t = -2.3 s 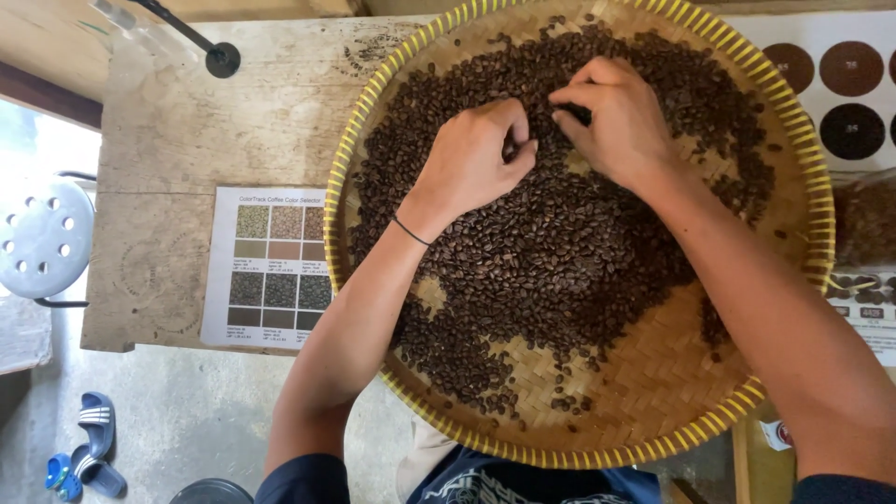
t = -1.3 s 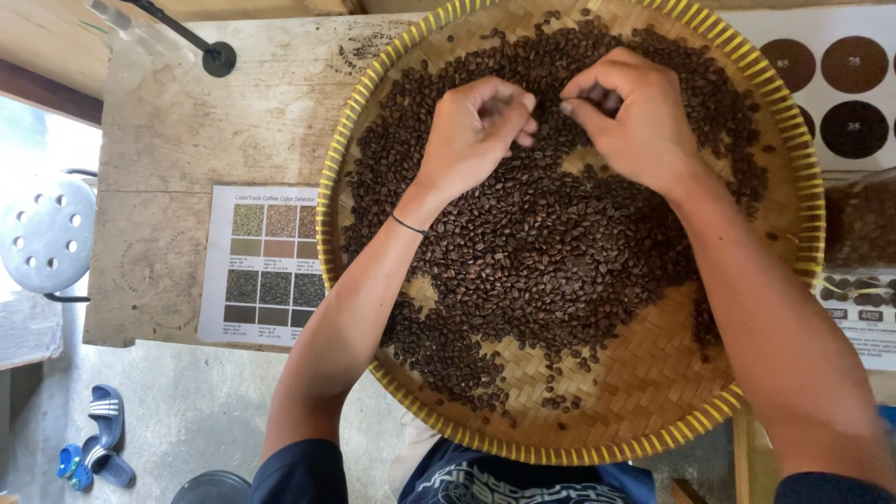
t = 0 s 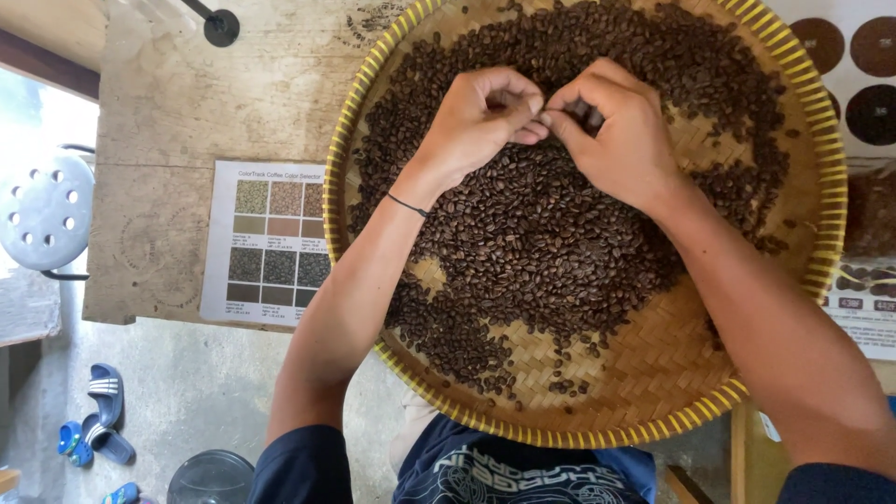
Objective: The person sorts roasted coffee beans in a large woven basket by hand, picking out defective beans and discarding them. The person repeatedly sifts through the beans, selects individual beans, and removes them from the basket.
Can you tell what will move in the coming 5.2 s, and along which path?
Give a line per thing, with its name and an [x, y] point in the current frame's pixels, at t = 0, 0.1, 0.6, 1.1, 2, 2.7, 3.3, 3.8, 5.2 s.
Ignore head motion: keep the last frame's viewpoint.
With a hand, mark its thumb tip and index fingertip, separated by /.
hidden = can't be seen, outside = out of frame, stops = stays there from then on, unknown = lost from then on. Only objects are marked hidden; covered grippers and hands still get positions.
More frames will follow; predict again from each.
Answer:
left hand: [539, 108]/[544, 109] [525, 96]/[532, 97] [478, 80]/[493, 85] [493, 84]/[504, 98] [487, 90]/[507, 93] [488, 92]/[510, 97] [497, 91]/[514, 121] [490, 78]/[508, 107] [542, 101]/[558, 153]
right hand: [547, 116]/[557, 110] [543, 125]/[539, 122] [503, 183]/[497, 155] [504, 174]/[498, 167] [523, 158]/[516, 156] [506, 174]/[509, 168] [519, 155]/[515, 152] [494, 188]/[488, 178] [540, 160]/[542, 151]

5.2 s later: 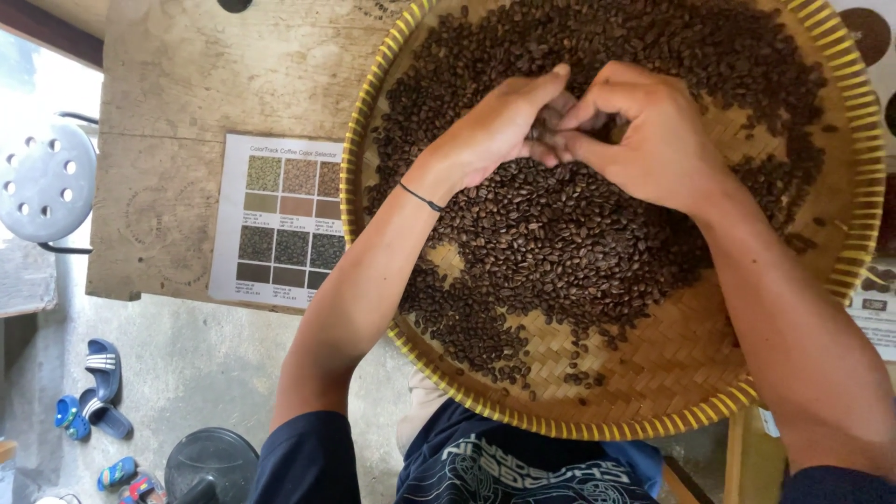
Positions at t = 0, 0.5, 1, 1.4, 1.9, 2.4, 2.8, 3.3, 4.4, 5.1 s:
handful of defective coffee beans: [539, 129] [543, 134] [547, 139] hidden hidden hidden hidden hidden [526, 108] hidden
left hand: [570, 74]/[584, 132] [575, 89]/[547, 137] [572, 88]/[582, 132] [559, 69]/[534, 122] [492, 36]/[487, 80] [499, 62]/[505, 59] [499, 56]/[511, 68] [527, 42]/[569, 92] [532, 28]/[583, 90] [438, 11]/[464, 44]
right hand: [562, 139]/[566, 129] [583, 197]/[563, 189] [589, 145]/[585, 141] [597, 155]/[580, 146] [594, 174]/[582, 165] [586, 55]/[585, 34] [566, 66]/[567, 50] [558, 93]/[541, 55] [571, 86]/[572, 64] [499, 88]/[469, 66]

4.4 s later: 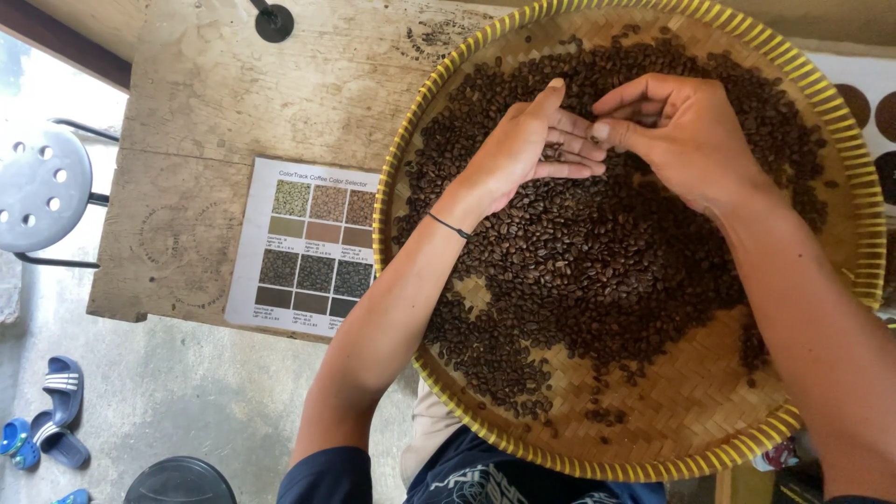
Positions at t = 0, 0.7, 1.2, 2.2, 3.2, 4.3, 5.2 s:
left hand: [565, 81]/[604, 137] [474, 57]/[495, 88] [500, 65]/[518, 94] [555, 168]/[561, 170] [580, 189]/[582, 184] [566, 117]/[550, 131] [584, 219]/[587, 211]
right hand: [593, 133]/[595, 113] [524, 130]/[496, 107] [605, 228]/[588, 225] [581, 185]/[572, 173] [665, 152]/[636, 158] [597, 173]/[596, 167] [633, 156]/[624, 181]

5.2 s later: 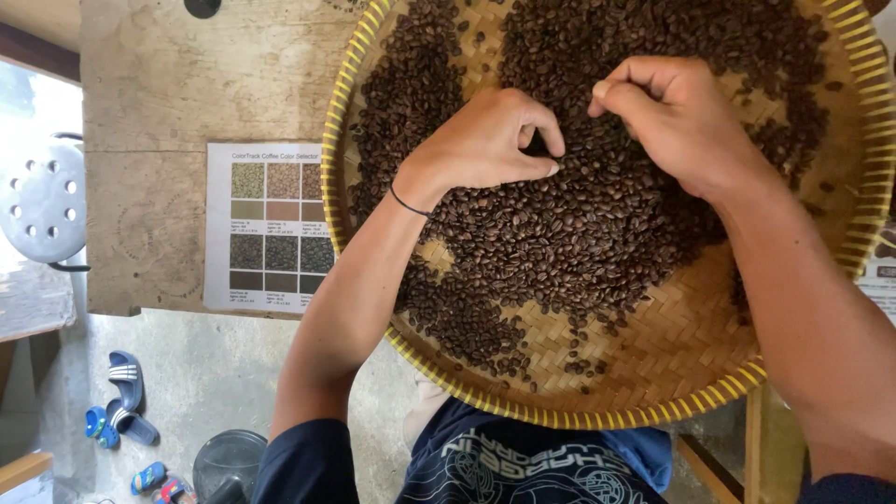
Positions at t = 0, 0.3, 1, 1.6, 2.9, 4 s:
handful of defective coffee beans: hidden hidden hidden hidden [416, 150] [451, 128]
left hand: [557, 168]/[560, 159] [558, 168]/[563, 167] [519, 60]/[524, 88] [519, 75]/[511, 90] [423, 119]/[444, 121] [445, 86]/[478, 90]
right hand: [599, 89]/[592, 120] [595, 98]/[585, 126] [552, 167]/[551, 162] [581, 107]/[581, 107] [492, 179]/[488, 174] [592, 38]/[531, 56]

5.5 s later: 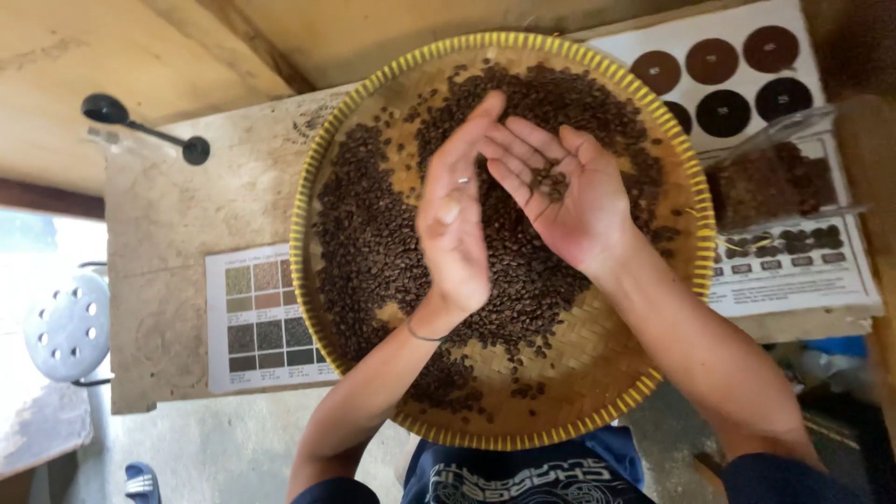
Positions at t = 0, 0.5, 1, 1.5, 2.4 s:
handful of defective coffee beans: [549, 183] [598, 265] outside hidden hidden
left hand: [451, 199]/[491, 117] [478, 225]/[504, 201] [520, 239]/[528, 219] [517, 245]/[519, 223] [464, 249]/[424, 208]
right hand: [568, 130]/[509, 122] [618, 237]/[581, 229] outside outside [506, 245]/[547, 192]

